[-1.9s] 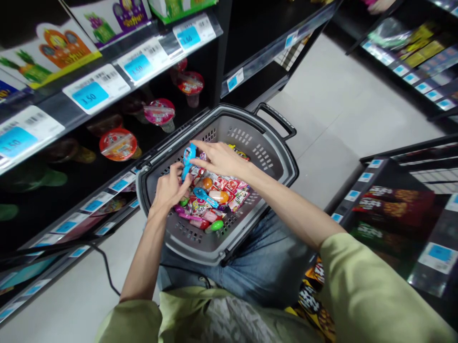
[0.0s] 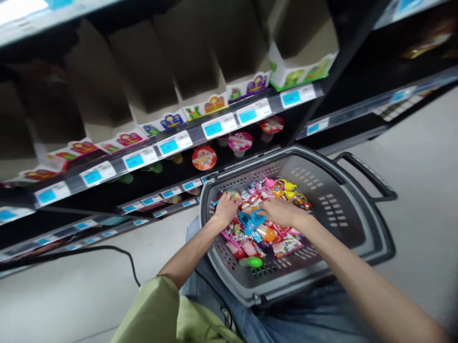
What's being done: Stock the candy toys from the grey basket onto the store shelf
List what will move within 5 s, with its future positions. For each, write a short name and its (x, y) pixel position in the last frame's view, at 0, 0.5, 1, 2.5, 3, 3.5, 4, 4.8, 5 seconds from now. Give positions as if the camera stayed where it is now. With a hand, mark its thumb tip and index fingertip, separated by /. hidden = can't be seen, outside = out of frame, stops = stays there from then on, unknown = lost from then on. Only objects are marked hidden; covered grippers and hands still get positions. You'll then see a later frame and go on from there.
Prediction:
pink-lidded cup of pastel candy sticks: (233, 199) (239, 202) (242, 196) (251, 188) (250, 190) (249, 191) (249, 191) (249, 185) (249, 187)
left hand: (231, 210)/(236, 204) (241, 212)/(246, 193) (247, 206)/(245, 180) (239, 194)/(237, 173) (236, 193)/(239, 181) (236, 192)/(241, 181) (235, 192)/(244, 182) (243, 198)/(239, 173) (243, 200)/(240, 173)
right hand: (258, 212)/(262, 214) (259, 219)/(254, 216) (251, 203)/(245, 186) (249, 196)/(257, 179) (247, 201)/(246, 180) (247, 200)/(248, 179) (247, 201)/(248, 180) (247, 206)/(249, 176) (246, 207)/(250, 176)

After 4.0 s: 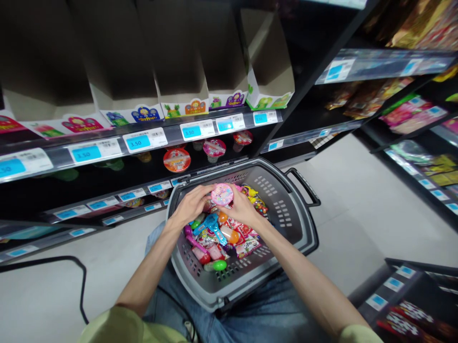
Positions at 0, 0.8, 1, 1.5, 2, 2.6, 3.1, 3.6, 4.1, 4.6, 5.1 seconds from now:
pink-lidded cup of pastel candy sticks: (222, 196) (222, 191) (222, 192) (222, 192) (222, 192) (222, 197) (221, 194) (219, 193) (216, 188) (218, 195) (218, 197)
left hand: (209, 197)/(218, 187) (215, 203)/(214, 178) (216, 204)/(215, 178) (215, 204)/(215, 178) (215, 204)/(215, 179) (218, 206)/(219, 185) (215, 202)/(219, 184) (211, 201)/(219, 184) (213, 199)/(211, 180) (219, 209)/(212, 180) (217, 208)/(211, 180)
right hand: (219, 206)/(221, 186) (220, 211)/(223, 182) (219, 212)/(223, 182) (218, 212)/(222, 179) (216, 209)/(223, 176) (228, 186)/(221, 189) (229, 185)/(223, 186) (231, 184)/(225, 184) (222, 196)/(227, 173) (230, 186)/(229, 175) (228, 187)/(229, 180)

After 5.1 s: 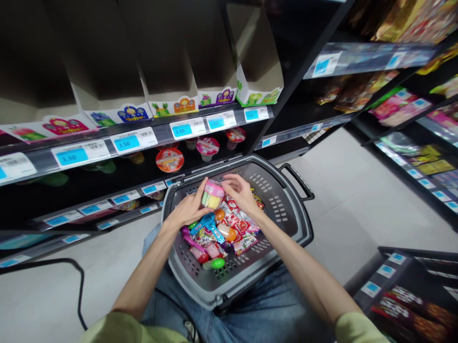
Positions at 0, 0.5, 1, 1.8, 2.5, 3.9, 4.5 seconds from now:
pink-lidded cup of pastel candy sticks: (213, 195) (213, 196) (209, 196) (209, 200) (209, 201) (227, 192) (240, 210)
left hand: (213, 207)/(206, 179) (215, 210)/(206, 176) (197, 198)/(204, 180) (200, 201)/(208, 188) (201, 197)/(207, 185) (216, 193)/(226, 173) (224, 212)/(238, 192)
right hand: (222, 185)/(224, 179) (220, 187)/(221, 180) (216, 206)/(210, 185) (214, 209)/(207, 190) (214, 209)/(207, 193) (228, 200)/(226, 180) (236, 218)/(244, 190)

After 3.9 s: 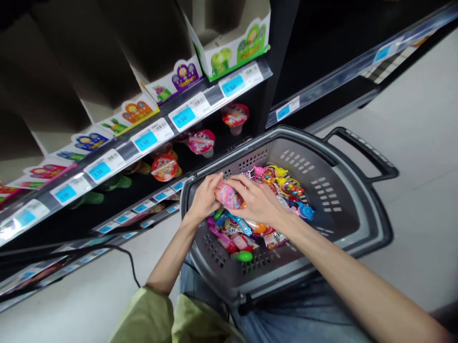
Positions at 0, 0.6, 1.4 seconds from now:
pink-lidded cup of pastel candy sticks: (228, 195) (237, 221) hidden
left hand: (219, 195)/(223, 173) (222, 222)/(236, 197) unknown
right hand: (229, 205)/(221, 183) (233, 232)/(239, 197) unknown

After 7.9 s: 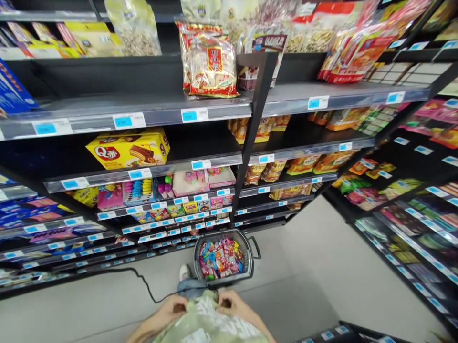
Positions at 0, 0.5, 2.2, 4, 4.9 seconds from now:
left hand: (193, 308)/(187, 313) (178, 318)/(177, 328) (213, 269)/(217, 283) (210, 262)/(211, 264) (216, 270)/(217, 272)
right hand: (216, 312)/(222, 314) (200, 285)/(208, 292) unknown

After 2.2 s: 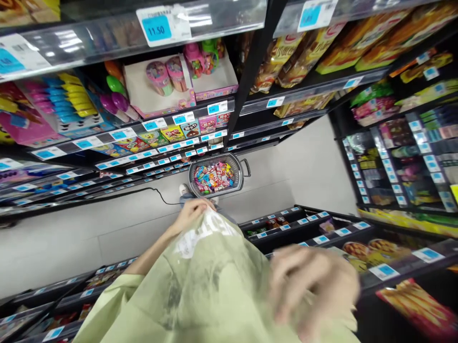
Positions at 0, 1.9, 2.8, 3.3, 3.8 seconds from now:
left hand: (206, 207)/(212, 216) (202, 188)/(203, 188) (207, 188)/(209, 189) (208, 179)/(210, 179) (209, 181)/(210, 177)

